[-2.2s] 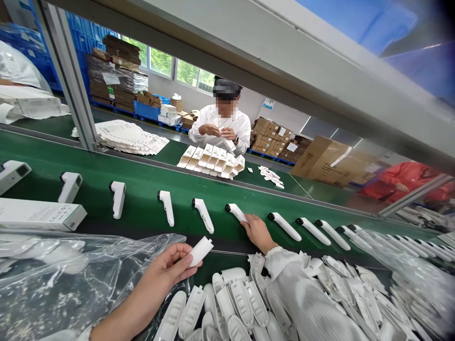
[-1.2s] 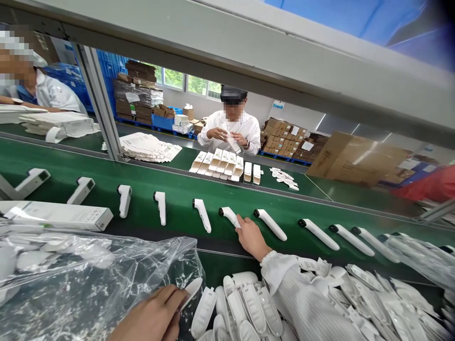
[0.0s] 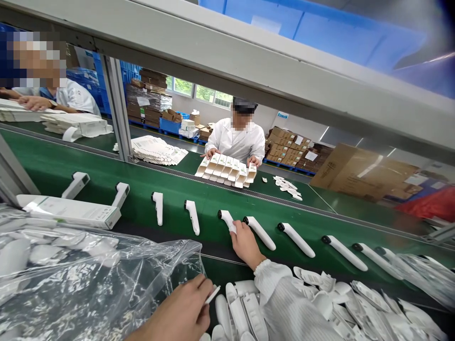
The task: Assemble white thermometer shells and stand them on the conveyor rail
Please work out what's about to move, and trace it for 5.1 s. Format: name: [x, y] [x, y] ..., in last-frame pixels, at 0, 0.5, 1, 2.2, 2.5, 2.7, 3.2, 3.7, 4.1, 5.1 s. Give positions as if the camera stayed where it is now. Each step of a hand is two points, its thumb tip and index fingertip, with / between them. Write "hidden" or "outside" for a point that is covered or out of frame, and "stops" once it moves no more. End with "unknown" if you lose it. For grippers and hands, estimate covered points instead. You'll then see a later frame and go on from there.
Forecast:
white battery cover: [213, 295] [199, 265] [205, 257] hidden hidden hidden hidden hidden hidden hidden
bunch of white battery covers: hidden hidden hidden [192, 322] [175, 291] [176, 274] [203, 256] [203, 255] [204, 256] [202, 263]
white battery cover: hidden hidden hidden hidden hidden [211, 325] [232, 233] [245, 236] [251, 232] hidden
white thermometer with black tip: [228, 221] [237, 225] [290, 234] stops
white thermometer with black tip: [158, 207] [158, 207] [158, 207] [158, 207] [158, 207] [158, 207] [158, 207] [231, 219] [240, 221] [253, 227]
left hand: [204, 308]/[213, 308] [202, 265]/[200, 267] [205, 271]/[202, 261] outside/[204, 304] [193, 304]/[186, 274] [189, 272]/[189, 263] [207, 250]/[209, 245] [206, 250]/[206, 243] [207, 250]/[206, 243] [208, 252]/[211, 245]
right hand: [235, 233]/[232, 225] [246, 234]/[242, 227] [206, 258]/[204, 253] [224, 287]/[210, 287] [222, 337]/outside [216, 320]/[210, 324] [236, 229]/[230, 228] [251, 242]/[244, 228] [253, 236]/[249, 223] [240, 235]/[240, 235]

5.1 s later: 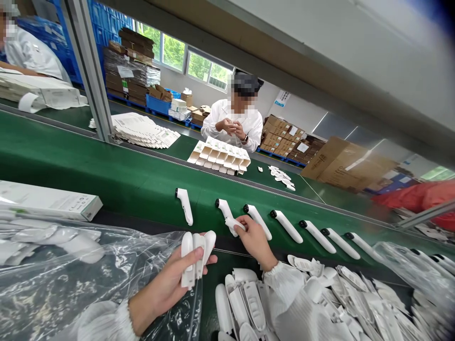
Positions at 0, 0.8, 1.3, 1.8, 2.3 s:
bunch of white battery covers: [196, 256] [197, 262] [195, 271] [195, 267] [196, 267]
white battery cover: [235, 226] [245, 223] hidden hidden hidden
white battery cover: hidden hidden [213, 251] [234, 227] [242, 226]
white thermometer with black tip: [226, 212] [239, 213] [253, 218] stops
white thermometer with black tip: [185, 205] [185, 205] [185, 205] [185, 205] [235, 214]
left hand: [204, 245]/[206, 237] [213, 254]/[209, 237] [215, 261]/[210, 243] [212, 255]/[210, 240] [212, 254]/[210, 238]
right hand: [236, 225]/[235, 225] [250, 228]/[247, 217] [212, 259]/[204, 240] [235, 228]/[237, 226] [244, 225]/[247, 228]

